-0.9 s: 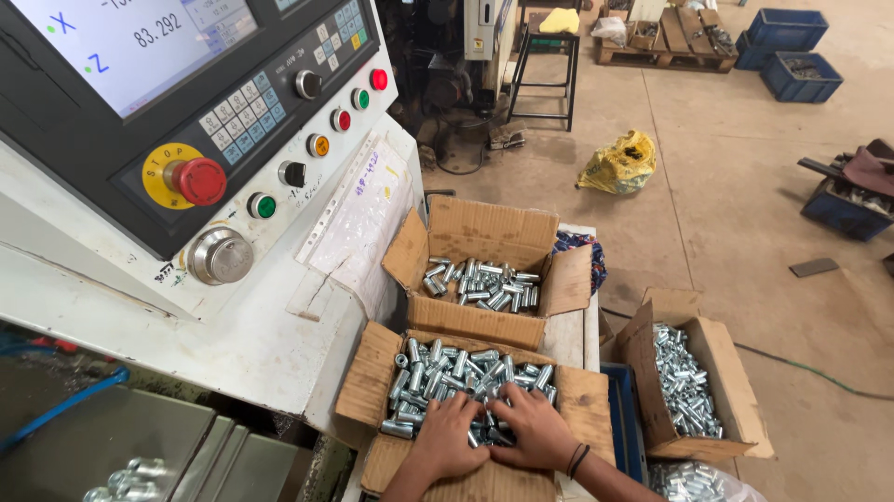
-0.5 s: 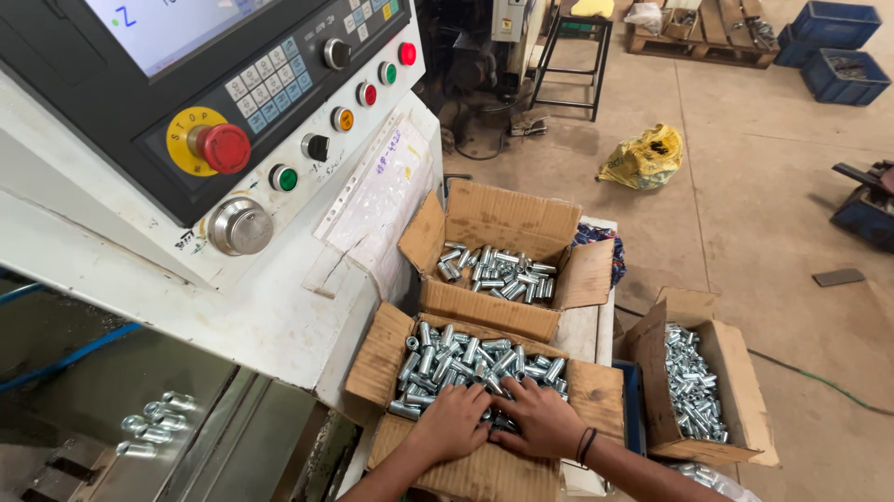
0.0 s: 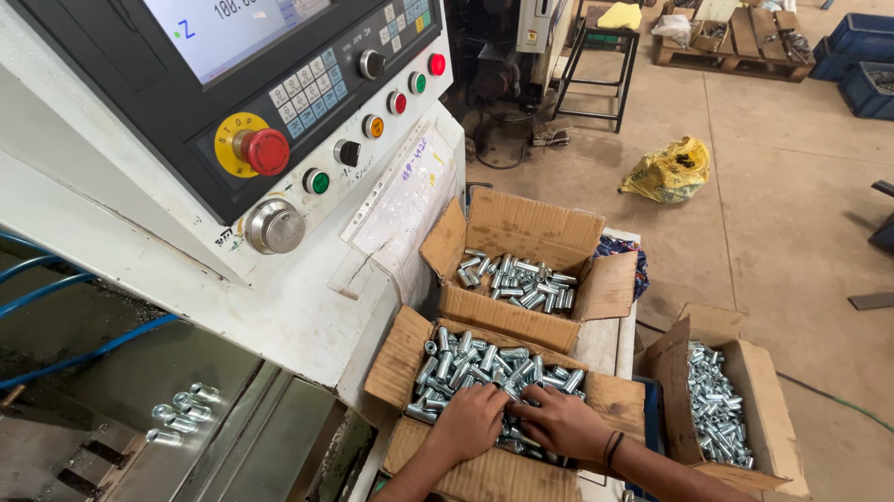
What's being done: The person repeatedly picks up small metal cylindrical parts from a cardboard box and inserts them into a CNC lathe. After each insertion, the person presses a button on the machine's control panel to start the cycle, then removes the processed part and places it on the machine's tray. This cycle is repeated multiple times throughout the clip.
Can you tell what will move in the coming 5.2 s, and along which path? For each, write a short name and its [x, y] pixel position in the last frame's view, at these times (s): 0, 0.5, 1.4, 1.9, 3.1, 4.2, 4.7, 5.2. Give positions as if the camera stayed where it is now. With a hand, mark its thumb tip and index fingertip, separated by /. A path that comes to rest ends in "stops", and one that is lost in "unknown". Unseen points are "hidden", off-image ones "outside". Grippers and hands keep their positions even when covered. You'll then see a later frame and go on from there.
handful of shiny metal cylindrical parts: hidden hidden [512, 371] [521, 372] [497, 424] outside outside outside
left hand: [501, 418]/[503, 403] [496, 418]/[501, 400] [488, 376]/[484, 360] [498, 360]/[527, 361] [466, 391]/[481, 390] outside outside outside
right hand: [523, 434]/[514, 410] [507, 445]/[512, 413] [535, 383]/[528, 372] [512, 395]/[503, 376] [519, 417]/[531, 379] outside outside outside

